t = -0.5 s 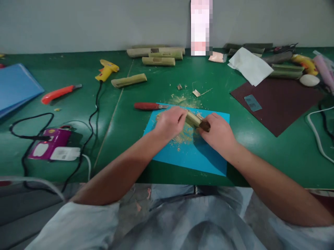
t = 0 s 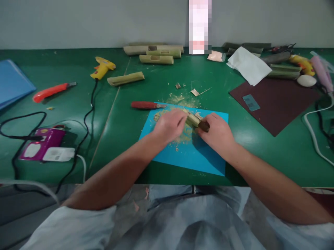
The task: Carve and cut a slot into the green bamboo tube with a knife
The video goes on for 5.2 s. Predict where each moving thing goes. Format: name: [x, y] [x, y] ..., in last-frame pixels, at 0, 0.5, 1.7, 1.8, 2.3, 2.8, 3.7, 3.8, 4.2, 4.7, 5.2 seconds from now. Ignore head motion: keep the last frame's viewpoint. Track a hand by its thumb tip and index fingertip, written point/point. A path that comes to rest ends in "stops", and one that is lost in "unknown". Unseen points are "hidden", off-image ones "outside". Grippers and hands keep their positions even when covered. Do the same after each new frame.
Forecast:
left hand: [189, 122]/[191, 123] [189, 121]/[190, 124] [189, 121]/[190, 124] [188, 120]/[188, 124] [188, 119]/[188, 123] [187, 119]/[188, 122] [189, 120]/[189, 123] [188, 119]/[188, 123] [185, 117]/[186, 120] stops

